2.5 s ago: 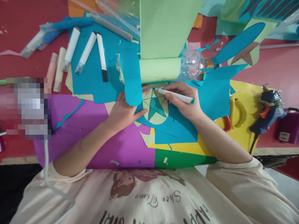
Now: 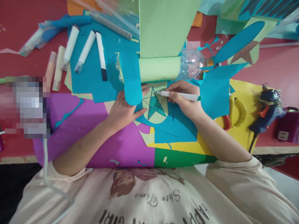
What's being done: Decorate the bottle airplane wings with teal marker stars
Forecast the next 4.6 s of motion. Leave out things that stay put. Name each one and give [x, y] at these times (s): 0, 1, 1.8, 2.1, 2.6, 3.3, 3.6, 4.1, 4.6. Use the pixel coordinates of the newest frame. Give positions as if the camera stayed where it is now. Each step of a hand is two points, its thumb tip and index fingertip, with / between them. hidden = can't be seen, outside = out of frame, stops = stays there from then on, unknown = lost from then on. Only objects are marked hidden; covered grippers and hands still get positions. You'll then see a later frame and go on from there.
white marker with teal end: [180, 96] [174, 97] [173, 99] [175, 95] [174, 99] [175, 99] [176, 96] stops
right hand: [165, 92]/[165, 95] [161, 95]/[160, 95] [160, 98]/[158, 98] [162, 93]/[160, 94] [161, 97]/[159, 99] [161, 97]/[159, 99] [162, 94]/[161, 96] stops

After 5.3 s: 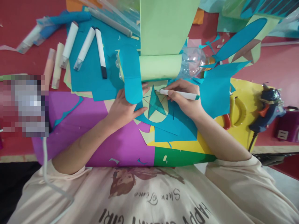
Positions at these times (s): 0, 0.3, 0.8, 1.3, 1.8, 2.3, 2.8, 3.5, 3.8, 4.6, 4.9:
white marker with teal end: [179, 95] [176, 94] [175, 92] [175, 94] [178, 95] [180, 96] [185, 93] [182, 96] [184, 95] [184, 95] [199, 95]
right hand: [164, 91]/[164, 94] [164, 91]/[163, 91] [163, 92]/[161, 89] [162, 92]/[161, 91] [162, 92]/[162, 94] [166, 93]/[166, 97] [164, 90]/[162, 95] [163, 93]/[160, 99] [164, 95]/[162, 101] [163, 94]/[162, 101] [175, 89]/[171, 94]

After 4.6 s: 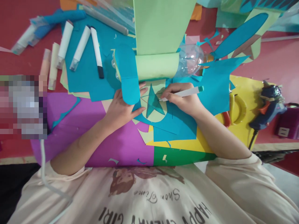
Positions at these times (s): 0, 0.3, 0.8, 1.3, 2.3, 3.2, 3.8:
white marker with teal end: [182, 94] [197, 94] [184, 105] [185, 103] [188, 98] [184, 104] [181, 100]
right hand: [161, 93]/[160, 101] [173, 88]/[169, 93] [164, 103]/[167, 106] [165, 99]/[168, 102] [168, 92]/[173, 97] [165, 100]/[168, 104] [163, 99]/[164, 98]

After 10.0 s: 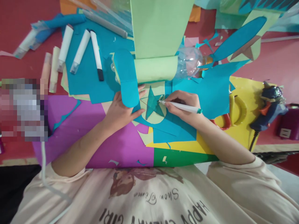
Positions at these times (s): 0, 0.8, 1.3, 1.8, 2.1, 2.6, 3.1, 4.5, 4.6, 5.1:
white marker with teal end: [181, 106] [183, 104] [181, 107] [182, 106] [186, 102] [185, 102] [185, 103] [184, 105] [185, 105] [169, 106]
right hand: [163, 104]/[164, 106] [165, 99]/[169, 102] [163, 105]/[165, 107] [164, 102]/[167, 105] [167, 97]/[171, 101] [166, 97]/[171, 101] [166, 97]/[171, 101] [165, 100]/[169, 105] [166, 100]/[168, 104] [156, 109]/[152, 104]

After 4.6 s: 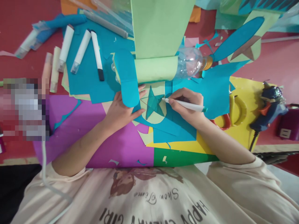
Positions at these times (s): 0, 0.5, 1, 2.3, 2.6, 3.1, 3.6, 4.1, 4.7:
white marker with teal end: [185, 105] [169, 106] [162, 107] [167, 110] [173, 106] [162, 107] [162, 107] [164, 107] [167, 105]
right hand: [166, 100]/[168, 104] [156, 109]/[152, 103] [149, 110]/[147, 105] [155, 111]/[153, 111] [157, 105]/[155, 107] [150, 108]/[147, 105] [151, 108]/[148, 106] [152, 107]/[149, 106] [154, 105]/[152, 104]

